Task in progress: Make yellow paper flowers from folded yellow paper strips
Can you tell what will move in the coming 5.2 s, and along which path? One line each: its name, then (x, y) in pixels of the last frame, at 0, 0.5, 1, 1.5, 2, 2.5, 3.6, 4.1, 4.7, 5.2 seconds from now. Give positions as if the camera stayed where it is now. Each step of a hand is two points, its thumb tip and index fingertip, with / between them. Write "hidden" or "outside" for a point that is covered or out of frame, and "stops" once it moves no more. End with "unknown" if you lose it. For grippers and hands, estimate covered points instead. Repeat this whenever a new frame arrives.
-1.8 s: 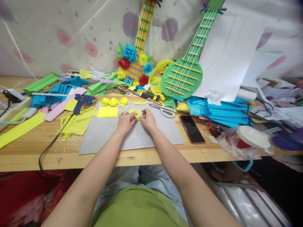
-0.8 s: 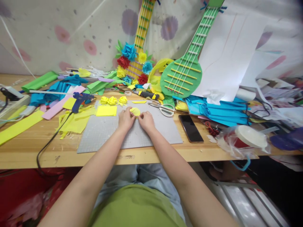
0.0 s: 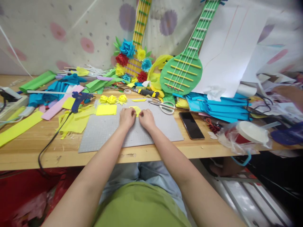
left hand: (135, 114)/(136, 113) (137, 115)/(136, 114) (132, 116)/(136, 114) (122, 114)/(125, 108) (133, 115)/(134, 115) (131, 116)/(132, 113) (132, 114)/(133, 114) (131, 115)/(133, 114) (127, 115)/(132, 114) (132, 105)/(132, 103)
right hand: (141, 115)/(139, 115) (140, 116)/(139, 115) (139, 116)/(139, 115) (141, 117)/(138, 113) (142, 115)/(139, 114) (141, 116)/(139, 113) (140, 115)/(138, 114) (141, 115)/(139, 112) (143, 115)/(140, 111) (148, 112)/(148, 108)

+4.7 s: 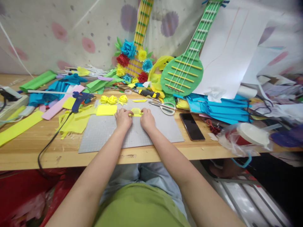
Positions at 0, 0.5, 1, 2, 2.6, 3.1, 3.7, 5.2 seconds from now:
left hand: (128, 116)/(133, 115) (132, 106)/(133, 104) (137, 111)/(139, 108) (131, 118)/(131, 110) (131, 117)/(134, 114) (133, 115)/(132, 113) (133, 115)/(132, 112) (128, 116)/(132, 113)
right hand: (144, 115)/(141, 112) (149, 113)/(148, 108) (148, 113)/(149, 108) (143, 116)/(140, 109) (143, 118)/(141, 112) stops

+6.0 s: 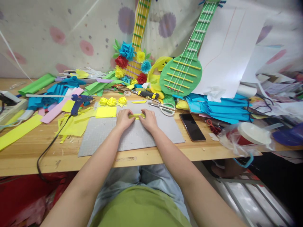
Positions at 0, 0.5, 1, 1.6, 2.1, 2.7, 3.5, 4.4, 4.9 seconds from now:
small folded yellow paper strip: (137, 116) (137, 116) (137, 118) (138, 118) (139, 115) (142, 114) (141, 115) (143, 115) (144, 115)
left hand: (134, 117)/(132, 115) (133, 117)/(133, 113) (132, 118)/(134, 117) (135, 118)/(135, 114) (137, 117)/(138, 117) (145, 119)/(142, 119) (144, 116)/(143, 118) (148, 118)/(144, 120) (148, 119)/(144, 121)
right hand: (140, 115)/(141, 111) (143, 117)/(140, 113) (143, 118)/(140, 117) (141, 118)/(140, 115) (141, 117)/(139, 114) (144, 110)/(148, 107) (143, 111)/(147, 107) (144, 110)/(148, 107) (148, 107)/(148, 107)

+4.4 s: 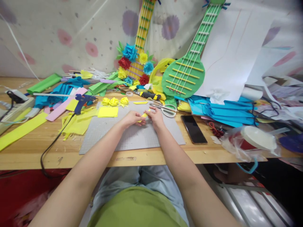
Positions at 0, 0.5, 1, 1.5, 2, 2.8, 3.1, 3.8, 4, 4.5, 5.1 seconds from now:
left hand: (149, 119)/(145, 121) (148, 120)/(145, 122) (148, 117)/(145, 120) (146, 115)/(142, 120) (144, 116)/(139, 121) (141, 110)/(139, 117) (147, 118)/(144, 121) (144, 119)/(141, 121) (147, 118)/(143, 120) (145, 118)/(144, 121) (142, 118)/(141, 117)

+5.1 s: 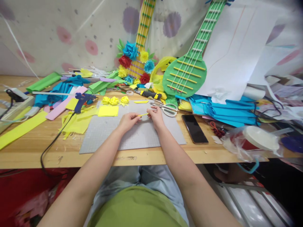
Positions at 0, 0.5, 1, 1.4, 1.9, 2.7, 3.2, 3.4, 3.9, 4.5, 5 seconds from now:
left hand: (142, 117)/(141, 116) (139, 118)/(140, 116) (139, 115)/(138, 117) (138, 115)/(137, 118) (138, 115)/(137, 116) (134, 111)/(136, 114) (138, 117)/(137, 116) (136, 117)/(137, 115) (138, 115)/(138, 115) stops
right hand: (147, 109)/(151, 107) (146, 111)/(150, 107) (147, 112)/(150, 106) (146, 113)/(149, 106) (145, 113)/(148, 107) (145, 112)/(147, 107) (145, 113)/(146, 107) (144, 114)/(145, 108) (143, 115)/(142, 109) (142, 115)/(143, 108) (141, 113)/(145, 106)

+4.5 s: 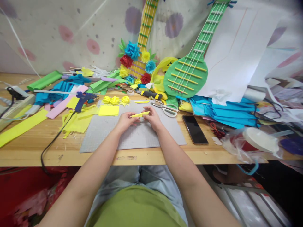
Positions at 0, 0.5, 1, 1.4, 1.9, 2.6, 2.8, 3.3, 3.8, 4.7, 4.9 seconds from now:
small folded yellow paper strip: (140, 115) (140, 113) (143, 113) (144, 113) (142, 114) (144, 114) (143, 113) (141, 114) (139, 108) (141, 105) (141, 105)
left hand: (141, 118)/(139, 115) (140, 116)/(139, 117) (143, 116)/(142, 117) (142, 116)/(141, 118) (142, 114)/(143, 115) (141, 115)/(139, 119) (140, 115)/(137, 120) (142, 115)/(137, 113) (138, 110)/(133, 106) (103, 114)/(103, 111) (110, 115)/(110, 111)
right hand: (143, 115)/(144, 108) (142, 113)/(146, 106) (144, 110)/(149, 106) (149, 106)/(152, 106) (142, 112)/(147, 107) (144, 111)/(149, 107) (144, 110)/(149, 107) (144, 111)/(149, 108) (152, 107)/(155, 107) (149, 112)/(152, 110) (149, 112)/(152, 109)

